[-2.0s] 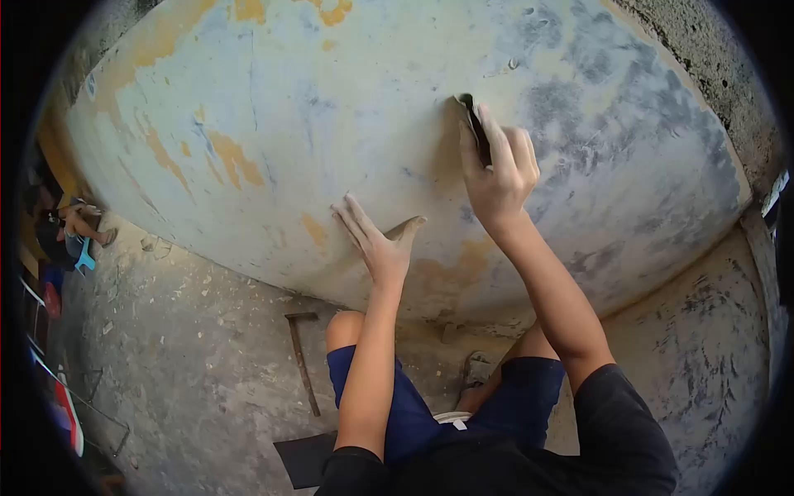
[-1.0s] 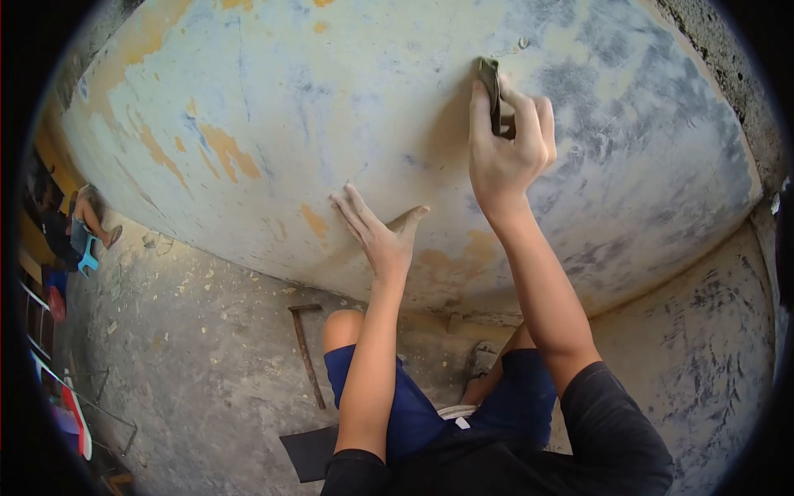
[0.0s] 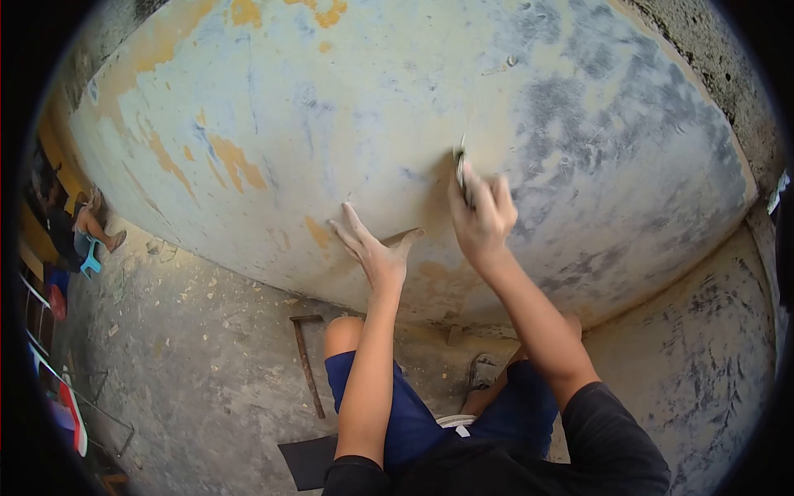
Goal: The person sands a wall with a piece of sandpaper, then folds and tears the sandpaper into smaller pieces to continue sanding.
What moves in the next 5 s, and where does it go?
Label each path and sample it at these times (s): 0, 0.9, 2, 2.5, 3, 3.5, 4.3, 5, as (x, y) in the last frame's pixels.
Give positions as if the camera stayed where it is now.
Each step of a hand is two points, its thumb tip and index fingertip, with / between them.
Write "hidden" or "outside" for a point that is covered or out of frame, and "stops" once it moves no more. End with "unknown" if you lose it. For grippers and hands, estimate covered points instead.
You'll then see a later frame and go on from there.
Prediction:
folded dark gray sandpaper: (463, 177) (497, 84) (465, 147) (515, 82) (515, 94) (474, 261) (458, 278) (460, 277)
right hand: (460, 179)/(467, 164) (487, 79)/(499, 67) (458, 139)/(469, 125) (503, 76)/(511, 61) (503, 99)/(516, 81) (473, 263)/(478, 245) (464, 289)/(475, 274) (468, 292)/(467, 284)

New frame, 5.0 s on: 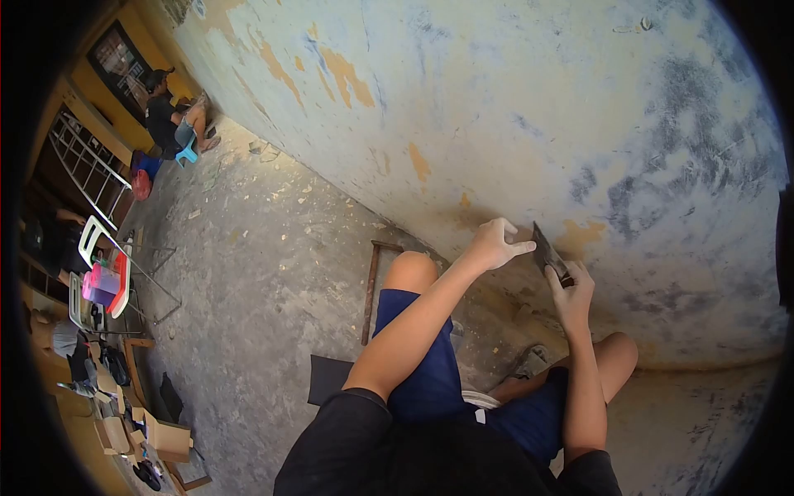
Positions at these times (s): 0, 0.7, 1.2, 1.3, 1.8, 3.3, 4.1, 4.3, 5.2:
folded dark gray sandpaper: (548, 255) (524, 254) (541, 249) (546, 249) (552, 245) (564, 255) (562, 253) (572, 255) (559, 259)
left hand: (533, 241)/(514, 230) (525, 247)/(527, 249) (548, 248)/(537, 233) (554, 243)/(544, 233) (562, 233)/(553, 227) (572, 241)/(571, 234) (569, 241)/(573, 234) (576, 244)/(579, 238) (569, 240)/(562, 232)
right hand: (550, 275)/(552, 265) (539, 284)/(536, 257) (555, 266)/(553, 263) (560, 262)/(556, 263) (560, 254)/(553, 258) (574, 243)/(556, 242) (571, 240)/(554, 236) (576, 244)/(558, 240) (573, 245)/(557, 247)

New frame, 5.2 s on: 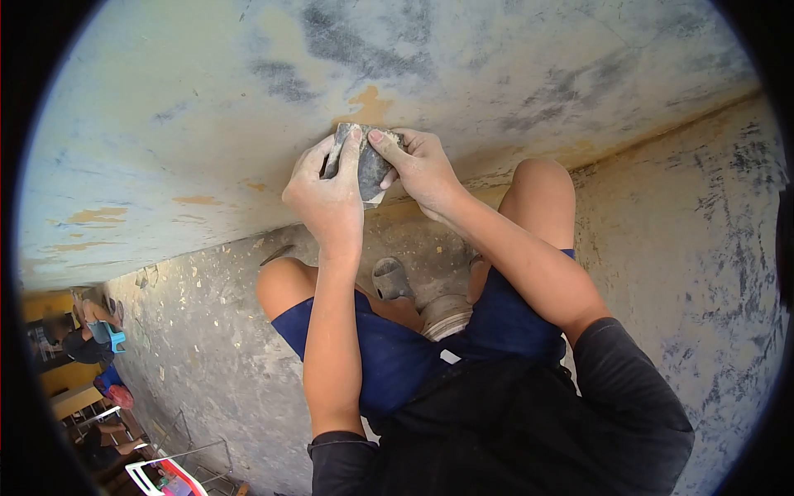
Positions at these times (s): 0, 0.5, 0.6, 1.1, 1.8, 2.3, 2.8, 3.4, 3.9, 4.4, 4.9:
folded dark gray sandpaper: (368, 164) (379, 167) (379, 164) (380, 166) (378, 166) (388, 166) (398, 179) (408, 177) (405, 157) (413, 158) (455, 113)
left hand: (355, 138)/(343, 136) (370, 134)/(357, 136) (367, 134)/(354, 136) (368, 134)/(357, 137) (363, 134)/(354, 138) (376, 130)/(364, 133) (386, 149)/(377, 152) (399, 175)/(392, 165) (382, 159)/(396, 155) (347, 145)/(340, 158) (368, 129)/(341, 158)
right hand: (373, 133)/(362, 149) (384, 132)/(377, 144) (383, 133)/(377, 144) (384, 130)/(378, 147) (380, 132)/(377, 151) unknown

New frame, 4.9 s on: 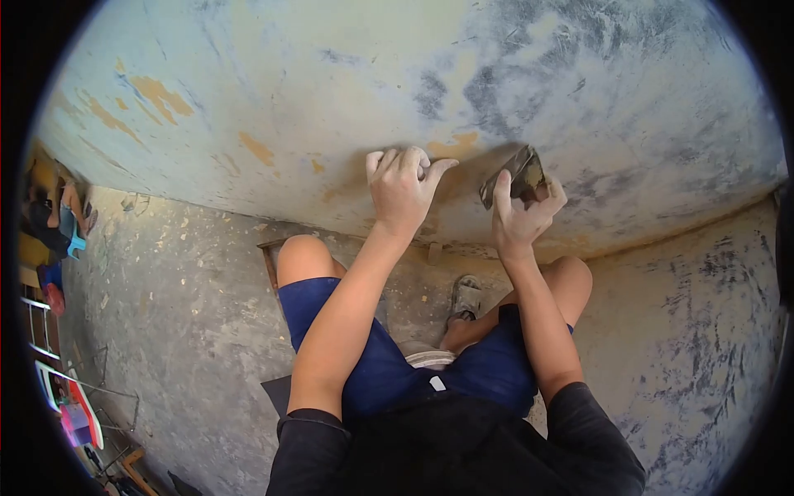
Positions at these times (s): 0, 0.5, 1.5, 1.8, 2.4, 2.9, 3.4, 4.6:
folded dark gray sandpaper: (517, 176) (515, 160) (461, 189) (462, 188) (482, 175) (463, 185) (484, 167) (459, 189)
left hand: (453, 162)/(425, 173) (434, 143)/(371, 118) (421, 144)/(309, 109) stops
right hand: (497, 176)/(543, 170) (501, 148)/(544, 142) (456, 178)/(470, 161) (459, 177)/(473, 158) (479, 163)/(501, 148) (460, 177)/(470, 157) (484, 160)/(504, 144) (451, 182)/(460, 158)

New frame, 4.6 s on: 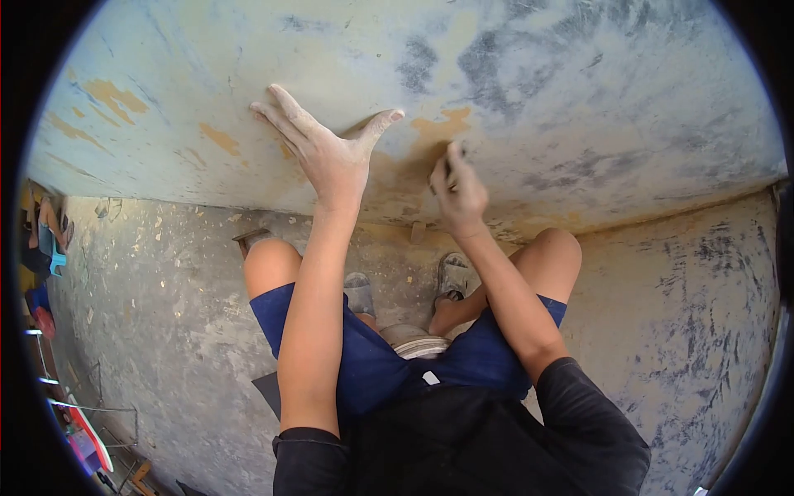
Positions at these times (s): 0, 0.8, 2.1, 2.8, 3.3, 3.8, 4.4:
folded dark gray sandpaper: (448, 170) (483, 149) (487, 130) (497, 130) (441, 162) (491, 126) (458, 146)
right hand: (438, 162)/(448, 136) (476, 143)/(505, 128) (480, 115)/(510, 93) (471, 125)/(496, 96) (433, 160)/(435, 135) (463, 117)/(485, 90) (438, 134)/(445, 105)

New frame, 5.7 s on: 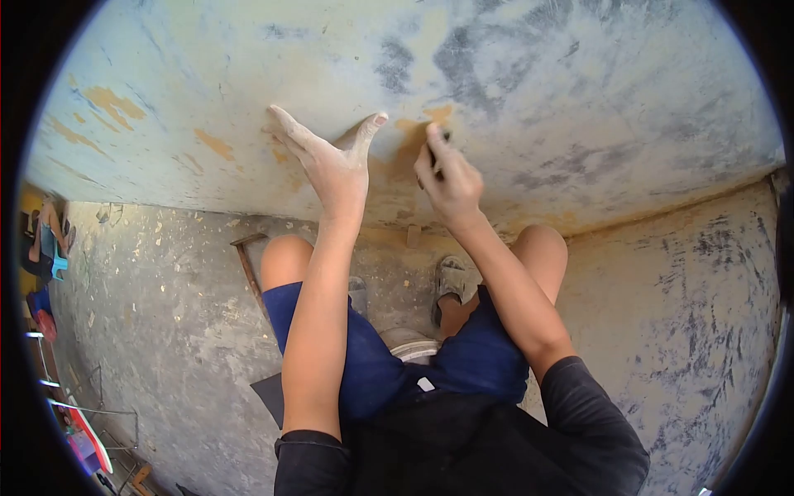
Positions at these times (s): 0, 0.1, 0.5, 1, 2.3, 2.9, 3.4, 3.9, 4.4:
folded dark gray sandpaper: (437, 149) (478, 122) (467, 125) (424, 151) (423, 151) (461, 127) (414, 160) (454, 123) (420, 154)
right hand: (427, 151)/(431, 123) (472, 109)/(504, 84) (461, 110)/(489, 84) (419, 148)/(422, 120) (413, 150)/(416, 123) (442, 130)/(461, 103) (405, 163)/(404, 135) (436, 120)/(458, 89) (419, 154)/(423, 127)

